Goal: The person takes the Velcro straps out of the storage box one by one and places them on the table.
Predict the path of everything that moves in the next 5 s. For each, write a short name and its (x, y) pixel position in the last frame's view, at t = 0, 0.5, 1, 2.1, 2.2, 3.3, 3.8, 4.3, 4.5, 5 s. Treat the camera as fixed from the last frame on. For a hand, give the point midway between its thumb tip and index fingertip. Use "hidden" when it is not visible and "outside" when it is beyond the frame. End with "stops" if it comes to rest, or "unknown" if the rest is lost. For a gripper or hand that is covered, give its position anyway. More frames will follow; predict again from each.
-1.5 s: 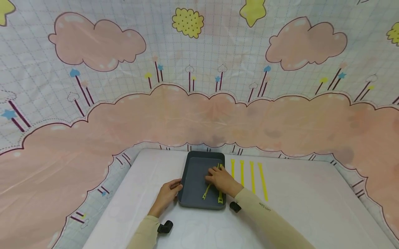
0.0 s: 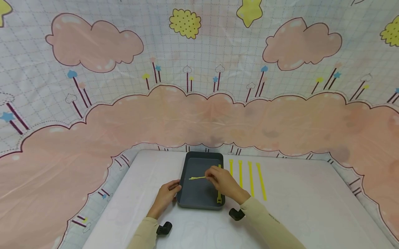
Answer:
yellow Velcro strap: (206, 177) (213, 179) (217, 178) (236, 176) (238, 176) (258, 178) (267, 175) (272, 175) stops
right hand: (202, 178) (206, 175) (212, 172) (231, 171) (234, 171) (254, 172) (263, 170) (267, 169) stops

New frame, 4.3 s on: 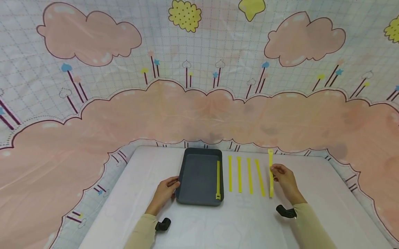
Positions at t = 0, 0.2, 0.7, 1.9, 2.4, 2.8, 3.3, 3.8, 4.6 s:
right hand: (266, 166) (266, 167) (264, 168) (265, 171) (266, 169) (265, 165) (254, 162) (240, 167) (229, 172)

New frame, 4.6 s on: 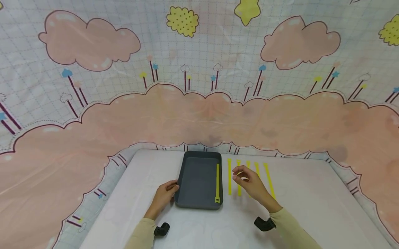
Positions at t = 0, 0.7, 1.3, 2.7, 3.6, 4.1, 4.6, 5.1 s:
right hand: (228, 175) (221, 176) (215, 179) (207, 186) (208, 184) (208, 184) (206, 182) (205, 182)

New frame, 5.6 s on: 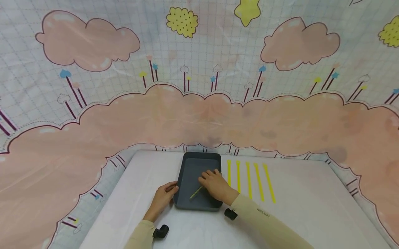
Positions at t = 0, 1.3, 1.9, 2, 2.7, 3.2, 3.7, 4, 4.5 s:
yellow Velcro strap: (204, 185) (202, 181) (209, 181) (211, 182) (220, 181) (229, 181) (239, 179) (247, 179) (256, 178)
right hand: (199, 183) (198, 183) (202, 180) (203, 179) (212, 175) (223, 176) (234, 173) (241, 171) (251, 171)

